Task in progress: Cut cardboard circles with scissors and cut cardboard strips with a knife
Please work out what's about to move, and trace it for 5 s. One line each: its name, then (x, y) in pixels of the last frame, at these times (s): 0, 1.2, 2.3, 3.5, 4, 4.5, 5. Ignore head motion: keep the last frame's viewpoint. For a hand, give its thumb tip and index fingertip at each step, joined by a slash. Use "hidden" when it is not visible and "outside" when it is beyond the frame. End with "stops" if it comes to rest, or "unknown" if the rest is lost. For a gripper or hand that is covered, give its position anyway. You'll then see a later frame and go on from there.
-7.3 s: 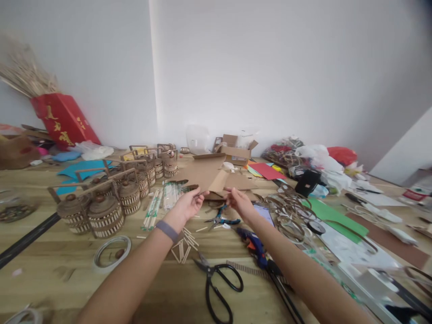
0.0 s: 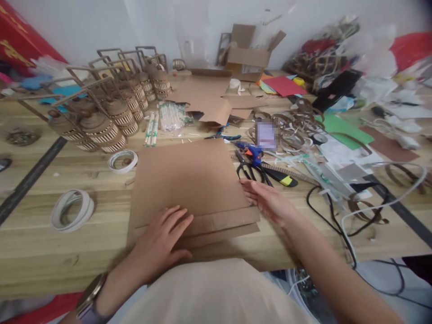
long cardboard strip: (196, 224) (186, 209) (193, 208) (193, 209) (191, 210) (194, 211) (197, 210)
large rectangular cardboard sheet with printed back: (189, 189) (187, 171) stops
left hand: (190, 247)/(191, 217) (142, 217)/(151, 204) (144, 216)/(150, 207) (142, 215)/(162, 209) (181, 219)/(194, 213) (181, 216)/(195, 212) (190, 220)/(197, 209)
right hand: (247, 181)/(241, 181) (227, 205)/(220, 197) (242, 206)/(232, 199) (247, 208)/(230, 200) (244, 202)/(234, 196) (242, 147)/(240, 149) (218, 155)/(217, 159)

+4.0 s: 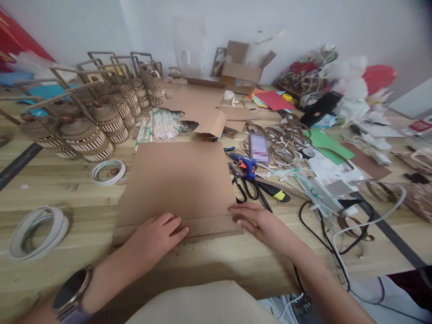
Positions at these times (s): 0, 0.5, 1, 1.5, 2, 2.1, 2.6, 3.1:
long cardboard strip: (182, 229) (185, 227) (189, 229) (191, 234) (182, 142) (166, 119) (165, 127) (174, 230)
large rectangular cardboard sheet with printed back: (180, 186) (180, 186) (180, 186) (179, 189) (187, 139) (167, 121) (169, 126) (177, 186)
left hand: (171, 238)/(185, 230) (171, 234)/(186, 229) (180, 241)/(189, 228) (178, 238)/(187, 224) (113, 160)/(131, 151) (101, 137)/(112, 131) (90, 158)/(105, 148) (146, 234)/(171, 220)
right hand: (238, 219)/(228, 212) (236, 161)/(234, 162) (212, 168)/(210, 172) (211, 233)/(204, 228) (305, 163)/(307, 145) (245, 167)/(237, 166) (192, 211)/(192, 215) (229, 243)/(236, 248)

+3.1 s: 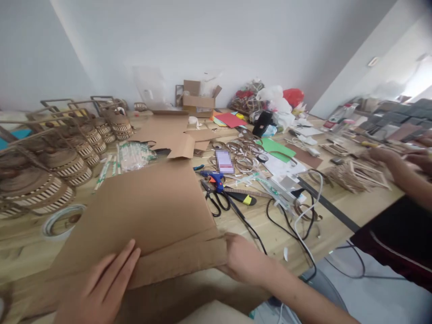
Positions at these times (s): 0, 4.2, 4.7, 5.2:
long cardboard strip: (149, 266) hidden hidden (186, 288)
large rectangular cardboard sheet with printed back: (145, 216) hidden hidden (163, 210)
black and yellow utility knife: (240, 196) (240, 196) (251, 195) (251, 195)
black pen: (238, 212) (238, 212) (240, 215) (262, 205)
right hand: (211, 262)/(218, 266) (246, 203)/(242, 196) (248, 212)/(248, 213) (265, 210)/(256, 204)

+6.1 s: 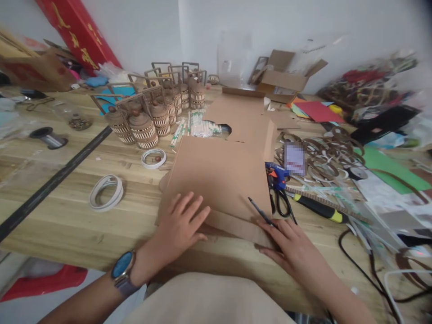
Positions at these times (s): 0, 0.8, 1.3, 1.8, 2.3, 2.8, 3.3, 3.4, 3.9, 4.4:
long cardboard strip: (219, 222) (206, 213) (209, 213) (207, 215) (212, 218) (213, 219) stops
black pen: (261, 212) (257, 199) (262, 200) (245, 205) (266, 205) (268, 206) stops
left hand: (203, 230)/(207, 209) (172, 224)/(171, 207) (178, 225)/(176, 209) (173, 221)/(175, 214) (168, 222)/(173, 213) (166, 224)/(173, 218) (166, 225)/(174, 221) (166, 224)/(174, 221) stops
right hand: (262, 245)/(256, 222) (252, 223)/(248, 209) (258, 222)/(254, 211) (249, 223)/(240, 216) (271, 224)/(259, 214) (275, 226)/(262, 213) (276, 226)/(263, 214) (277, 226)/(263, 214) (275, 226)/(262, 214) (273, 225)/(261, 214)

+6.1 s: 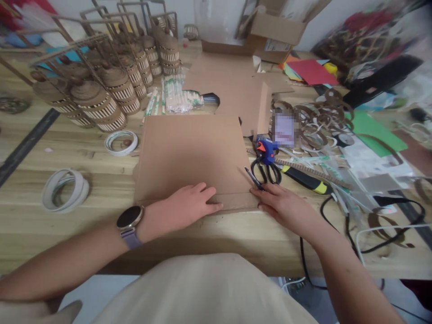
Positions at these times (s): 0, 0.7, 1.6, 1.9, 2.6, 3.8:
black pen: (254, 179) (254, 177) (242, 178) stops
left hand: (199, 204)/(221, 205) (204, 205)/(222, 205) (170, 208)/(190, 203) (171, 208)/(189, 204) (169, 202)/(189, 203) (168, 212)/(191, 202)
right hand: (262, 201)/(250, 192) (262, 200)/(250, 191) (245, 199)/(237, 192) (250, 200)/(238, 192) stops

